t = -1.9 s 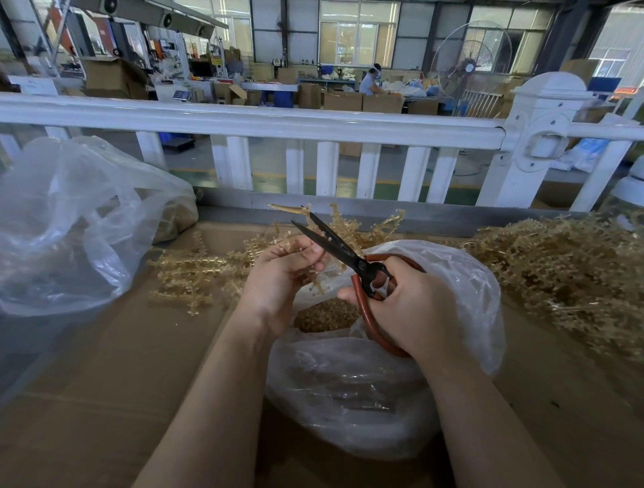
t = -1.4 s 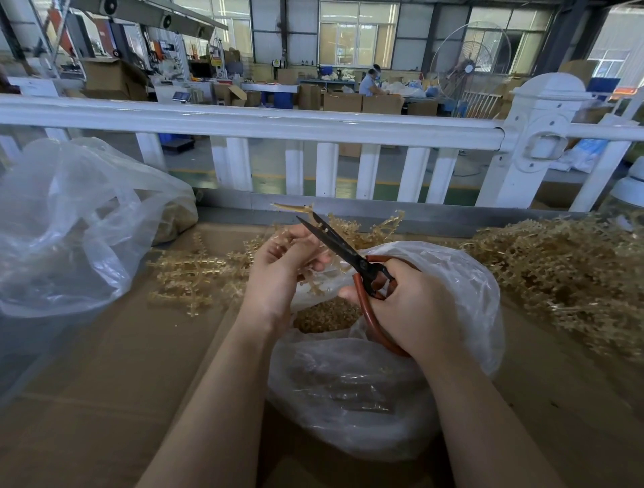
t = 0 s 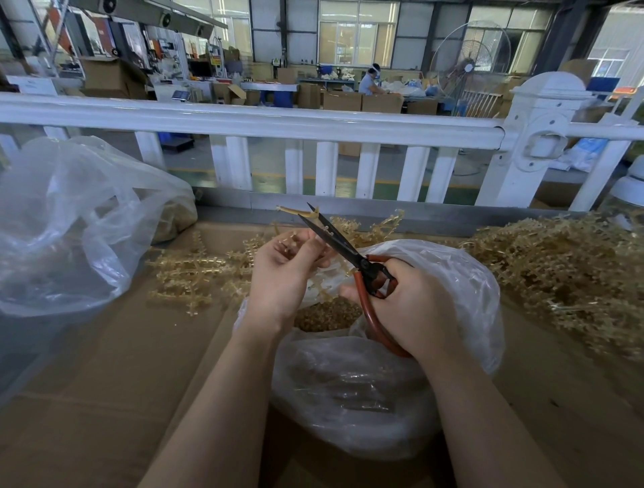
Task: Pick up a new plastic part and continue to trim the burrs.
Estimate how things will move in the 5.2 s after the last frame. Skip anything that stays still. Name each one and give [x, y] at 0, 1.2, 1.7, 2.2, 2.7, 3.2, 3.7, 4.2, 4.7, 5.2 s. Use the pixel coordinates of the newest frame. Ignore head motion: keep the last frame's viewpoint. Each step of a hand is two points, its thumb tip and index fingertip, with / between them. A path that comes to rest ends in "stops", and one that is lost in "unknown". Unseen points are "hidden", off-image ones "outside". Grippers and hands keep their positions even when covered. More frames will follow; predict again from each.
red-handled scissors: [366, 268] [367, 265] [365, 267] [366, 265] [367, 266] [373, 263] [383, 251] [416, 238] [418, 237] [398, 241]
gold plastic sprig: [322, 241] [309, 241] [323, 247] [326, 248] [326, 247] [327, 247] [334, 246] [354, 252] [360, 234] [354, 223]
left hand: [321, 238]/[328, 243] [305, 232]/[312, 233] [329, 242]/[329, 251] [335, 245]/[339, 245] [331, 246]/[334, 249] [324, 244]/[327, 245] [336, 249]/[341, 249] [345, 242]/[352, 271] [347, 264]/[347, 267] [348, 267]/[350, 260]
right hand: [339, 288]/[359, 273] [343, 283]/[369, 270] [344, 284]/[365, 272] [343, 283]/[358, 266] [342, 285]/[364, 271] [344, 276]/[360, 275] [360, 263]/[363, 276] [381, 255]/[381, 258] [382, 252]/[384, 255] [367, 253]/[367, 256]

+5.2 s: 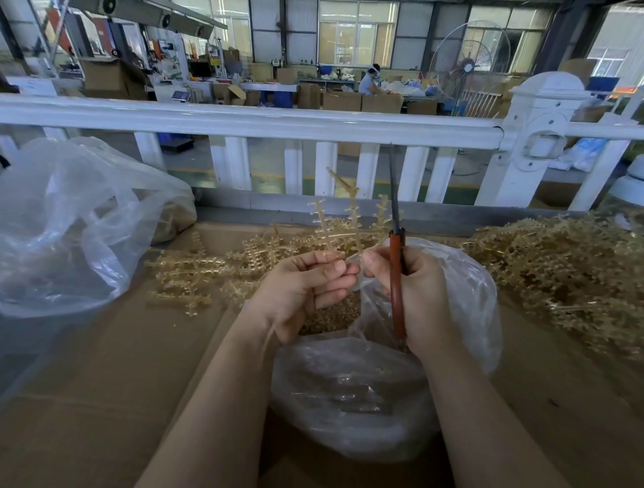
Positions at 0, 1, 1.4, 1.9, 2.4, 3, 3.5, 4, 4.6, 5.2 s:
red-handled scissors: [396, 241] [359, 269] [358, 271] [361, 271] [363, 273] [362, 273] [360, 273] [359, 273] [362, 272] [378, 251]
gold plastic sprig: [352, 223] [308, 241] [307, 241] [306, 242] [300, 241] [302, 240] [303, 244] [302, 243] [306, 235] [332, 239]
left hand: [346, 268]/[348, 261] [319, 252]/[320, 248] [316, 251]/[315, 254] [318, 253]/[314, 255] [313, 260]/[318, 257] [321, 259]/[322, 258] [318, 264]/[327, 262] [319, 263]/[321, 265] [313, 242]/[319, 244] [354, 261]/[359, 270]
right hand: [365, 254]/[365, 256] [332, 291]/[358, 278] [332, 290]/[353, 268] [335, 291]/[355, 269] [340, 293]/[362, 279] [338, 293]/[360, 278] [338, 296]/[362, 283] [338, 294]/[357, 277] [339, 294]/[355, 270] [354, 272]/[356, 271]

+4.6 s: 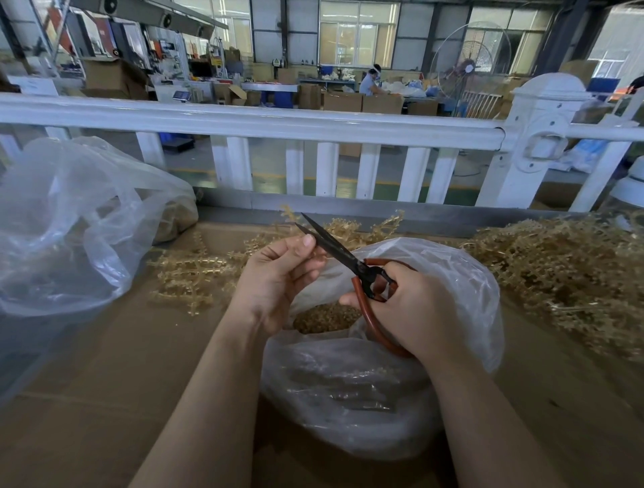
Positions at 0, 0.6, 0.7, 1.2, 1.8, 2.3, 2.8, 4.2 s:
red-handled scissors: [364, 272] [380, 251] [379, 250] [375, 261] [367, 268] stops
gold plastic sprig: [308, 235] [334, 239] [337, 239] [330, 235] [321, 237] [322, 237] [324, 240] [330, 247]
left hand: [315, 242]/[321, 244] [356, 261]/[362, 270] [356, 262]/[364, 262] [335, 251]/[341, 250] [330, 252]/[336, 256] [330, 248]/[337, 250] [328, 254]/[333, 258] [332, 264]/[332, 259]
right hand: [341, 294]/[356, 270] [356, 272]/[357, 271] [357, 276]/[357, 272] [345, 284]/[363, 266] [340, 292]/[368, 273] [345, 289]/[366, 273] [344, 285]/[368, 275] [347, 287]/[372, 279]

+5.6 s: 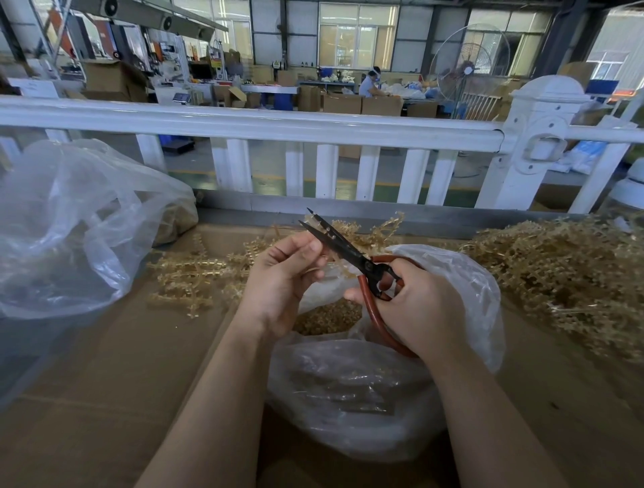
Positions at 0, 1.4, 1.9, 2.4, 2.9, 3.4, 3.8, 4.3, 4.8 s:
red-handled scissors: [370, 271] [371, 270] [371, 269] [371, 270] [369, 269] [372, 268] [381, 258] [399, 247] [412, 244]
gold plastic sprig: [338, 250] [339, 249] [340, 249] [340, 249] [341, 250] [337, 250] [343, 245] [346, 247] [352, 232]
left hand: [322, 247]/[326, 245] [316, 239]/[326, 241] [313, 244]/[317, 242] [317, 251]/[323, 248] [328, 250]/[335, 250] [317, 239]/[319, 238] [321, 238]/[324, 235] [315, 230]/[331, 248] [333, 249]/[341, 258]
right hand: [349, 287]/[371, 281] [345, 290]/[362, 273] [347, 287]/[369, 274] [348, 289]/[375, 280] [345, 289]/[368, 283] [344, 286]/[363, 284] [353, 271]/[356, 282] [371, 267]/[370, 275] [379, 252]/[375, 265]

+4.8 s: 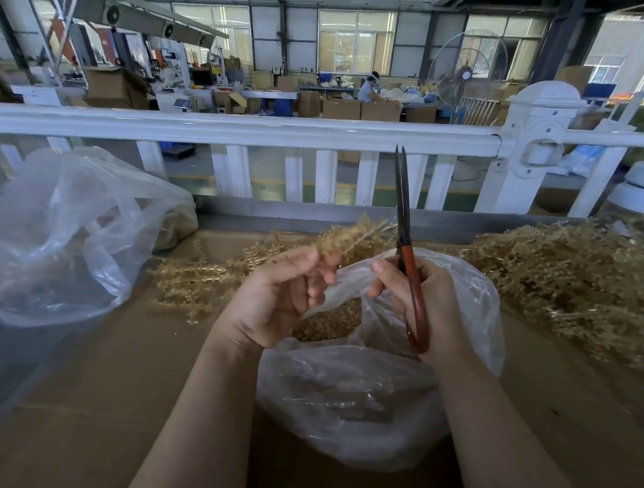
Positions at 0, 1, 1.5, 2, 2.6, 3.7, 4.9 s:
red-handled scissors: [406, 251] [379, 263] [367, 277] stops
gold plastic sprig: [347, 239] [296, 237] [299, 244] [292, 238] [293, 236] [298, 241] [304, 243]
left hand: [328, 256]/[337, 265] [319, 239]/[323, 234] [328, 261]/[334, 246] [320, 258]/[325, 249] [320, 255]/[324, 247] [328, 261]/[335, 256] [333, 263]/[338, 258]
right hand: [374, 259]/[370, 271] [351, 273]/[367, 287] [342, 297]/[364, 283] [340, 299]/[362, 284] [340, 297]/[361, 284] [340, 295]/[365, 284] [343, 293]/[359, 278]

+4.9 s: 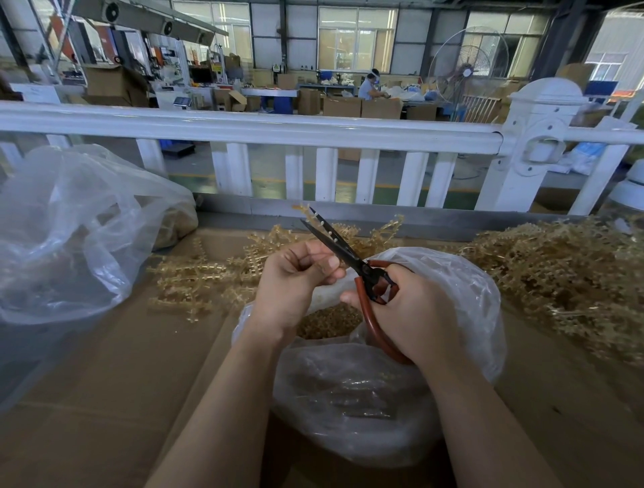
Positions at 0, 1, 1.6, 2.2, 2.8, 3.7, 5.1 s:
gold plastic sprig: [306, 241] [318, 243] [324, 246] [323, 255] [303, 251] [313, 283] [320, 282]
left hand: [334, 261]/[340, 256] [346, 269]/[347, 261] [320, 236]/[295, 219] [325, 249]/[331, 248] [290, 231]/[291, 236] [318, 255]/[327, 261] [318, 255]/[326, 250]
right hand: [345, 292]/[360, 276] [349, 288]/[364, 276] [342, 293]/[363, 283] [343, 297]/[363, 292] [349, 286]/[363, 284] [348, 285]/[363, 279] [344, 296]/[366, 283]

